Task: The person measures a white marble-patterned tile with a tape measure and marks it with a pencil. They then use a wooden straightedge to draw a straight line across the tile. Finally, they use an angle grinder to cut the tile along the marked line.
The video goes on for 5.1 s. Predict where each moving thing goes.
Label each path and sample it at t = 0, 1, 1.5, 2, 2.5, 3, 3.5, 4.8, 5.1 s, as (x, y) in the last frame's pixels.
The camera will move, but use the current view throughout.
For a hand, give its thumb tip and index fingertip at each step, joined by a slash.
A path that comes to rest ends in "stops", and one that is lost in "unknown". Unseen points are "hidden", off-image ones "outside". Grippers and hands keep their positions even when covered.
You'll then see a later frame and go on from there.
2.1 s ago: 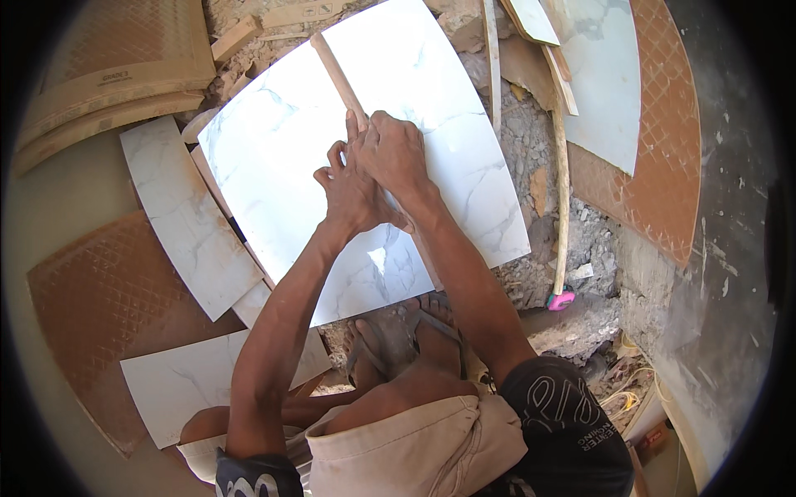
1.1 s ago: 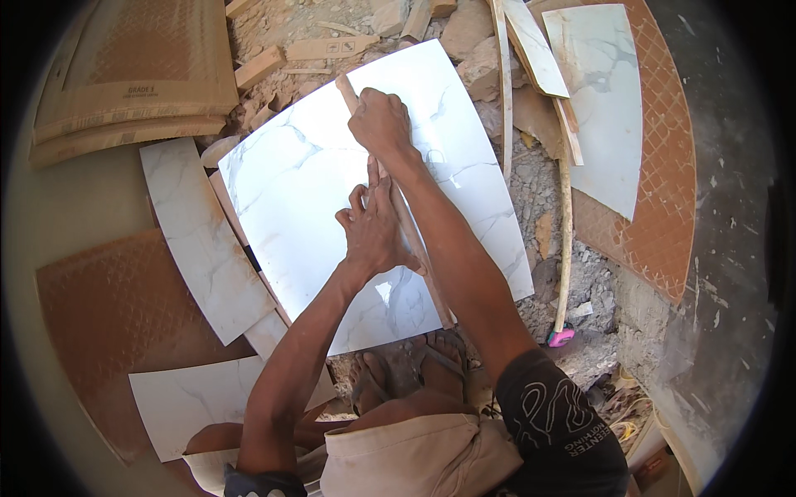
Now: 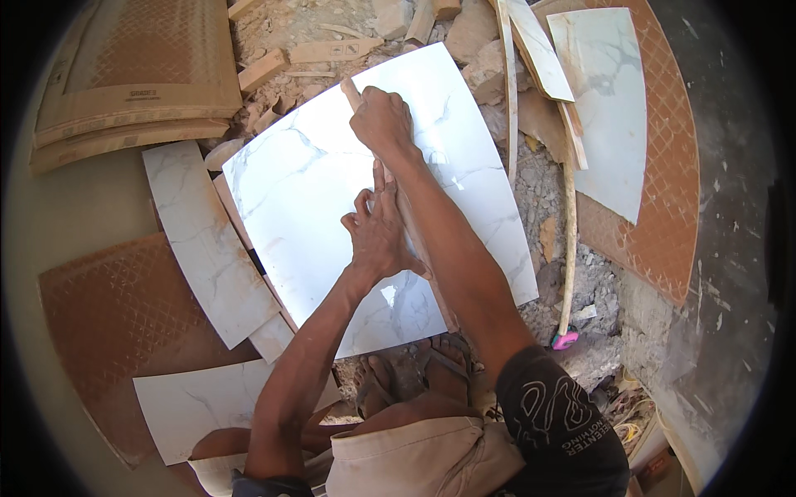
right hand: (361, 109)/(366, 108) (351, 89)/(359, 93) (356, 89)/(361, 93) (359, 92)/(362, 93) (356, 91)/(360, 95) (353, 99)/(357, 96) (365, 122)/(367, 121) (382, 125)/(381, 131) (426, 182)/(426, 183)

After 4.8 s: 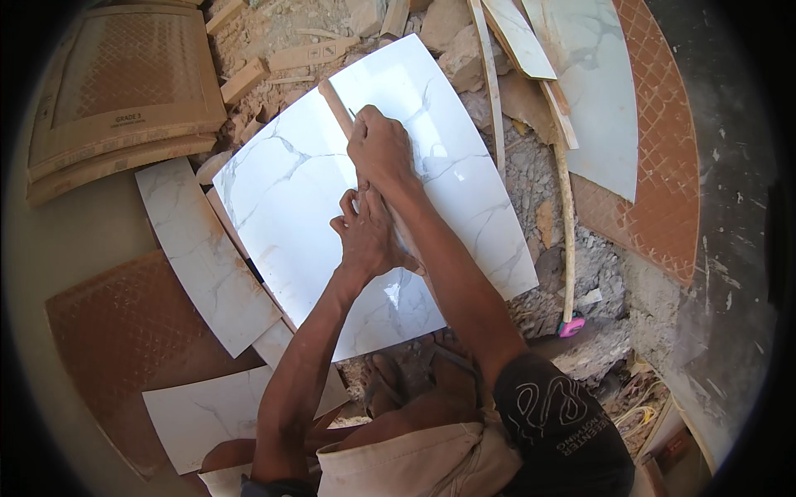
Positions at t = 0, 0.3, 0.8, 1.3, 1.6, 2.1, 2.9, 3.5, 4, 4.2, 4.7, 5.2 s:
thin dark pencil: hidden (405, 168) (420, 240) hidden hidden hidden hidden (426, 245) (435, 241) (455, 263) (464, 309) (471, 305)
left hand: (413, 270)/(374, 185) (414, 272)/(370, 177) (399, 254)/(357, 148) (400, 253)/(354, 149) (400, 253)/(353, 150) (400, 254)/(354, 150) (399, 253)/(354, 148) (400, 253)/(356, 150) (401, 250)/(357, 150) (401, 242)/(359, 147) stops
right hand: (361, 124)/(361, 130) (410, 177)/(410, 177) (429, 254)/(428, 248) (428, 263)/(427, 254) (428, 265)/(427, 255) (429, 266)/(428, 255) (429, 266)/(428, 260) (435, 258)/(435, 253) (444, 254)/(443, 248) (462, 274)/(460, 270) (471, 319)/(470, 314) (468, 322)/(467, 309)

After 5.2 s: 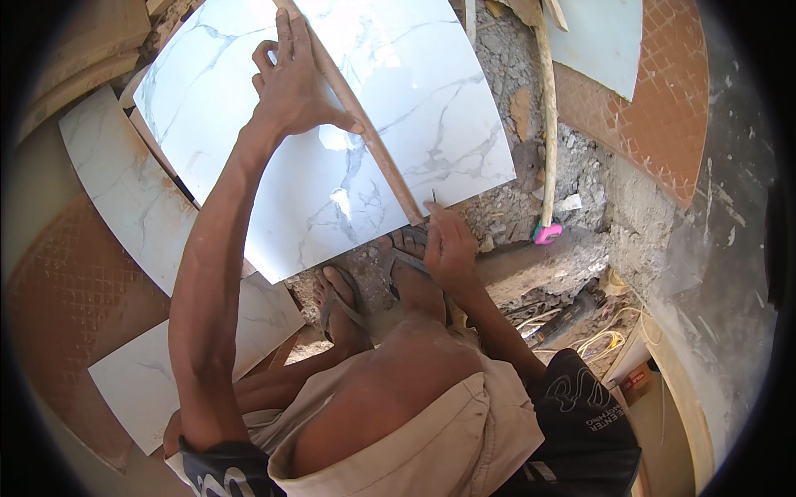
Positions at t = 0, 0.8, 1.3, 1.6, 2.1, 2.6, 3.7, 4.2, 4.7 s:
thin dark pencil: (435, 201) (424, 207) (418, 178) (380, 125) hidden hidden hidden hidden hidden
right hand: (433, 221)/(431, 207) (409, 221)/(417, 215) (418, 201)/(418, 188) (390, 142)/(387, 132) (371, 124)/(369, 119) (344, 75)/(347, 86) (319, 42)/(327, 60) (304, 28)/(317, 46) (293, 19)/(307, 27)

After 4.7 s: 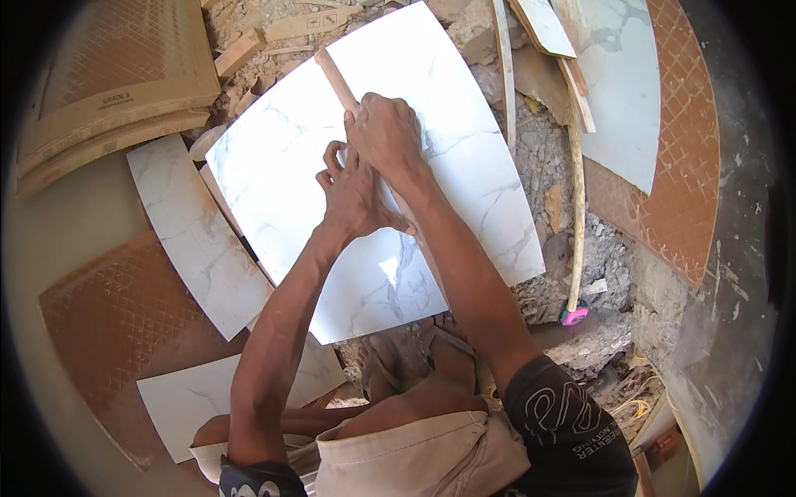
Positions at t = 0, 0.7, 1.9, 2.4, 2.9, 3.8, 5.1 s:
wooden straightedge: (389, 178) (388, 177) (385, 178) (385, 179) (384, 176) (391, 181) (444, 85)
left hand: (404, 231)/(382, 145) (401, 226)/(373, 139) (405, 227)/(375, 137) (403, 226)/(379, 140) (401, 221)/(381, 138) (399, 233)/(373, 135) (260, 272)/(234, 199)
right hand: (356, 116)/(368, 125) (343, 80)/(346, 82) (330, 61)/(339, 67) (328, 59)/(340, 68) (321, 58)/(336, 59) (349, 96)/(359, 100) (516, 198)/(523, 185)

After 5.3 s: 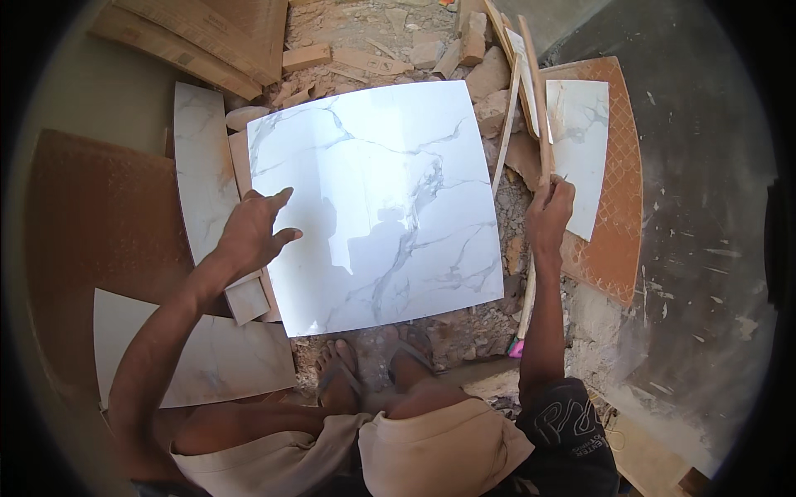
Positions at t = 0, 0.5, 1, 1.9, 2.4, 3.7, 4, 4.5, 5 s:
wooden straightedge: (541, 106) (526, 96) (565, 152) stops
angle grinder: hidden hidden hidden hidden hidden (498, 253) (436, 170) (368, 136) (354, 136)
left hand: (293, 239)/(283, 192) (303, 276)/(276, 261) (290, 277)/(259, 273) (281, 267)/(258, 269) (287, 268)/(265, 272) (445, 313)/(442, 312) (423, 278)/(422, 276) (368, 223)/(375, 231) (352, 229)/(352, 231)
right hand: (542, 184)/(547, 178) (563, 149)/(566, 146) (522, 264)/(516, 257) (521, 411)/(524, 422) (516, 417)/(516, 426) (460, 292)/(478, 280) (405, 199)/(421, 189) (351, 175)/(370, 162) (344, 177)/(366, 164)

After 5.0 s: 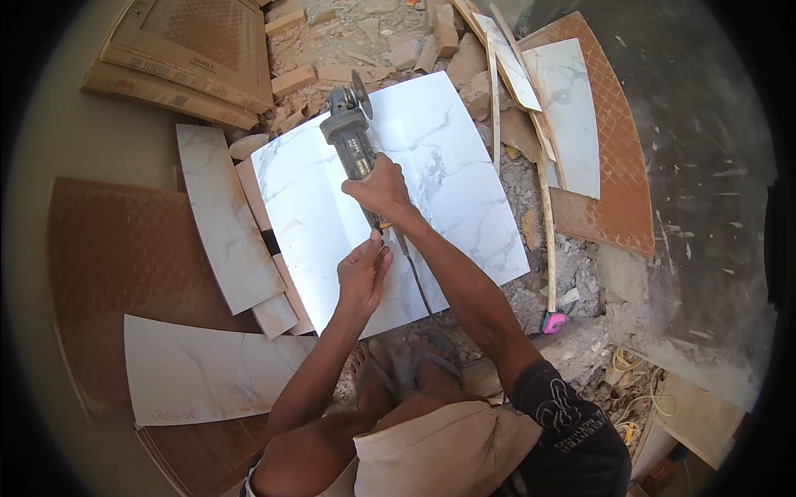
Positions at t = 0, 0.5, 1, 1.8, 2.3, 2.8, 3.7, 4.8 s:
angle grinder: (354, 147) (366, 119) stops
left hand: (368, 234)/(369, 237) (334, 255)/(274, 246) stops
right hand: (352, 186)/(371, 171) (358, 145)/(379, 129) (357, 147)/(377, 132) unknown

